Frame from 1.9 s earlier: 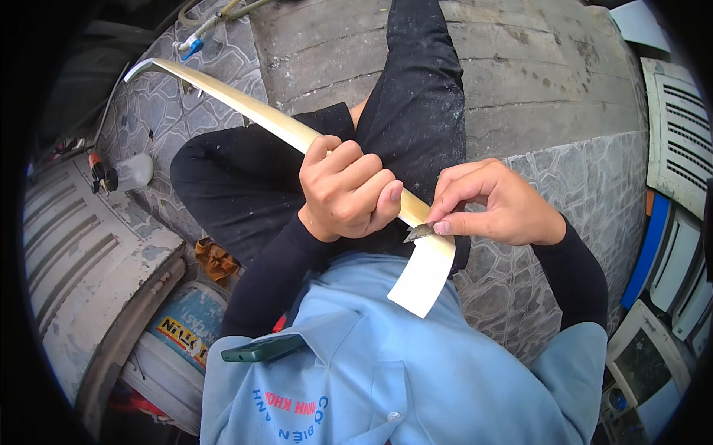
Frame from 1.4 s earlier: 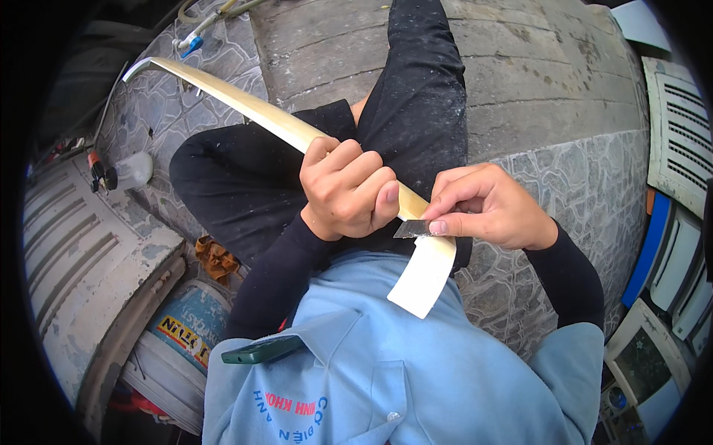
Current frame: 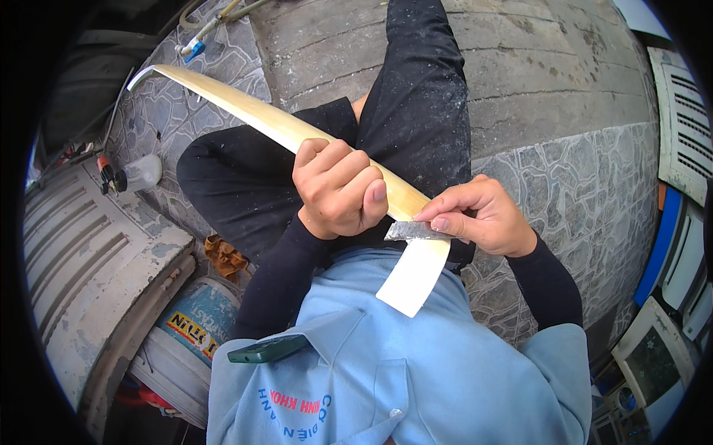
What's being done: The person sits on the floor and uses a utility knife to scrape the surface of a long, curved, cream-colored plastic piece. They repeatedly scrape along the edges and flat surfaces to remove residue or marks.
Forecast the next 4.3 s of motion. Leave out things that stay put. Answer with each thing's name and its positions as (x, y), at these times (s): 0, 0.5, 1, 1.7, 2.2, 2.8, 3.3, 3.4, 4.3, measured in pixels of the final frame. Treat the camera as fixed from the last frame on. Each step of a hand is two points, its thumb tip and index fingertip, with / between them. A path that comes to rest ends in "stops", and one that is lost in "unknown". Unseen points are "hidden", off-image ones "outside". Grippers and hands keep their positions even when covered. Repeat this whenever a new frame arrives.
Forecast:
long curved cream plastic panel: (290, 131) (286, 127) (280, 127) (282, 133) (274, 130) (279, 128) (290, 124) (288, 122) (263, 103)
utility knife blade: (421, 230) (426, 236) (421, 244) (434, 218) (440, 218) (425, 220) (414, 229) (413, 234) (506, 197)
left hand: (380, 174)/(365, 185) (387, 165)/(370, 180) (397, 156)/(378, 172) (398, 156)/(382, 172) (400, 159)/(378, 175) (387, 164)/(372, 176) (383, 163)/(365, 176) (381, 158)/(363, 174) (338, 140)/(359, 114)
right hand: (430, 229)/(416, 220) (446, 227)/(444, 216) (439, 244)/(434, 238) (445, 226)/(451, 227) (455, 224)/(452, 217) (442, 222)/(435, 215) (437, 230)/(430, 226) (437, 234)/(430, 231) (506, 192)/(499, 184)

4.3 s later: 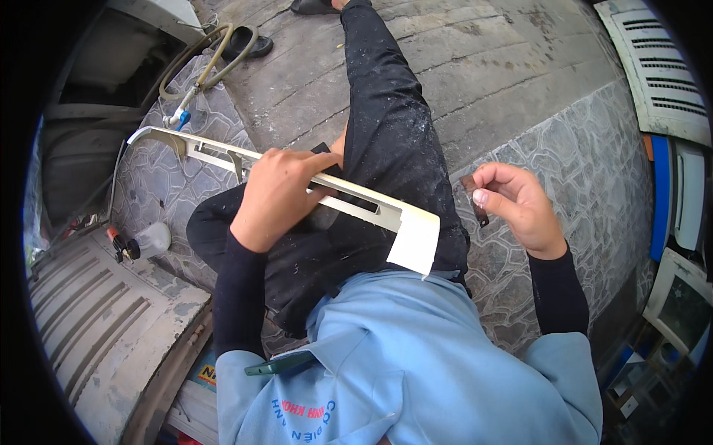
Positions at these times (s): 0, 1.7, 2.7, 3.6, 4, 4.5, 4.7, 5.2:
long curved cream plastic panel: (251, 167) (329, 156) (306, 137) (303, 142) (300, 145) (297, 139) stops
utility knife blade: (476, 200) (436, 91) (451, 112) (454, 110) (447, 116) (452, 111) (447, 111) (445, 112)
left hand: (322, 187)/(334, 160) (316, 97)/(298, 120) (405, 134)/(391, 74) (412, 121)/(399, 64) (405, 118)/(405, 64) stops
right hand: (475, 196)/(467, 190) (441, 80)/(434, 82) (455, 116)/(454, 112) (457, 117)/(458, 112) (449, 122)/(452, 118) stops

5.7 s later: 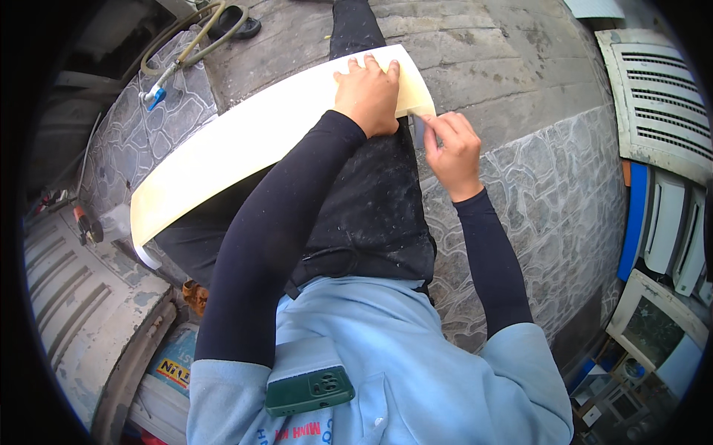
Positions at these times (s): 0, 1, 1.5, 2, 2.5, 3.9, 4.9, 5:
long curved cream plastic panel: (267, 130) (264, 130) (263, 132) (243, 135) (198, 161) (346, 199) (230, 210) (196, 230)
utility knife blade: (422, 117) hidden hidden (430, 127) (482, 113) (490, 146) (475, 71) (431, 65)
left hand: (381, 114)/(391, 59) (379, 120)/(392, 64) (379, 123)/(394, 66) (320, 131)/(334, 85) (227, 170)/(229, 134) (421, 106)/(422, 133) outside/(283, 59) outside/(239, 69)
right hand: (432, 124)/(428, 118) (437, 134)/(427, 129) (437, 146)/(426, 139) (433, 117)/(429, 113) (481, 95)/(475, 92) (489, 127)/(478, 124) (525, 40)/(473, 19) (492, 24)/(421, 10)

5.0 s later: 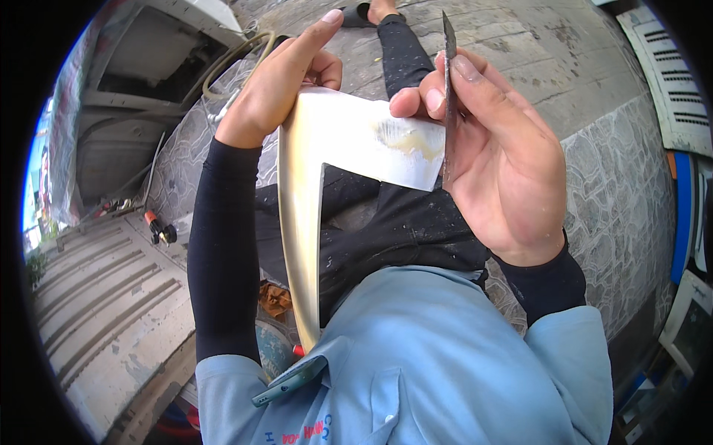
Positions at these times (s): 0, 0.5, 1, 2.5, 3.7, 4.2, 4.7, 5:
long curved cream plastic panel: (301, 211) (319, 270) (398, 230) (358, 250) (370, 259) (370, 258) (378, 238) (383, 242)
utility knife blade: (449, 100) (537, 179) (527, 161) (501, 142) hidden hidden hidden (513, 146)
dark green smartphone: (290, 382) (290, 382) (290, 382) (290, 382) (290, 382) (267, 390) (332, 334) (330, 339)
left hand: (333, 17)/(318, 100) (393, 49)/(354, 139) (470, 117)/(460, 157) (335, 339)/(384, 330) (325, 405)/(367, 367) (269, 403)/(265, 380) (303, 311)/(333, 287) (305, 313)/(329, 311)
right hand: (482, 65)/(438, 67) (554, 150)/(515, 138) (534, 152)/(522, 152) (507, 134)/(500, 136) (527, 134)/(511, 134) (530, 127)/(512, 126) (526, 130)/(510, 130) (526, 133)/(511, 133)

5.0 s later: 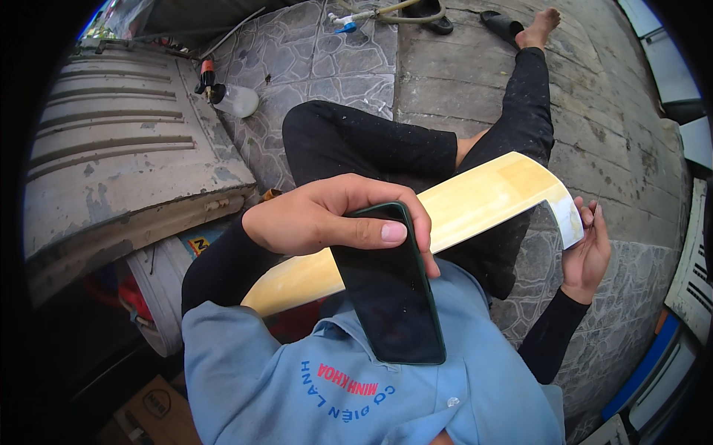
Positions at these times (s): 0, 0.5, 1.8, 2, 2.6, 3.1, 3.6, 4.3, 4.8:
long curved cream plastic panel: (432, 222) (398, 239) (438, 223) (457, 223) (472, 239) (477, 227) (477, 227) (475, 224) (470, 226)
utility knife blade: (586, 214) (597, 204) (591, 230) (590, 247) (565, 231) (561, 240) (554, 224) (551, 216) (556, 211)
dark green smartphone: (390, 285) (292, 242) (347, 281) stops
left hand: (405, 240)/(422, 253) (230, 202)/(274, 193) (525, 187)/(540, 163) (564, 203)/(547, 209) (551, 206)/(539, 217) (545, 204)/(534, 217) (542, 202)/(530, 213) stops
right hand: (600, 211)/(591, 203) (603, 209)/(594, 200) (604, 221)/(595, 213) (603, 240)/(596, 231) (574, 236)/(570, 224) (565, 235)/(560, 228) (561, 225)/(555, 217) (557, 221)/(550, 213) (563, 220)/(563, 212)

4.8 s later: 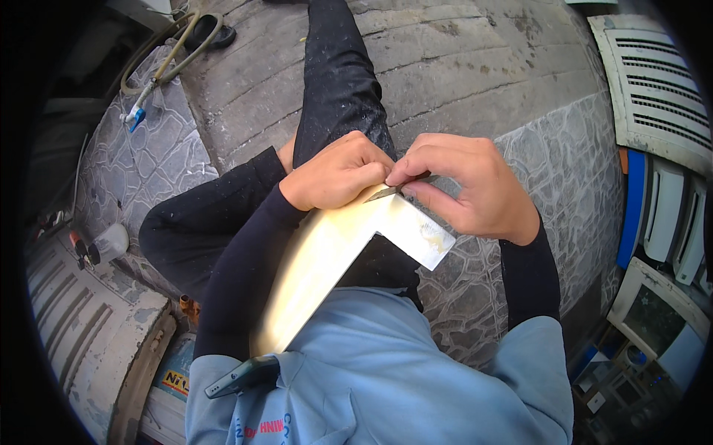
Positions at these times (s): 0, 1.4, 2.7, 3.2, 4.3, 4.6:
long curved cream plastic panel: (317, 256) (323, 259) (326, 260) (333, 265) (336, 267) (326, 259)
utility knife blade: (396, 188) (421, 191) (454, 210) (427, 226) (423, 235) (416, 270)
left hand: (382, 177)/(381, 187) (390, 180)/(385, 190) (394, 175)/(391, 186) (402, 177)/(389, 184) (400, 175)/(401, 183) (394, 161)/(397, 171)
right hand: (414, 189)/(404, 186) (433, 196)/(426, 192) (460, 212)/(455, 205) (438, 233)/(433, 225) (438, 236)/(437, 231) (417, 278)/(425, 279)

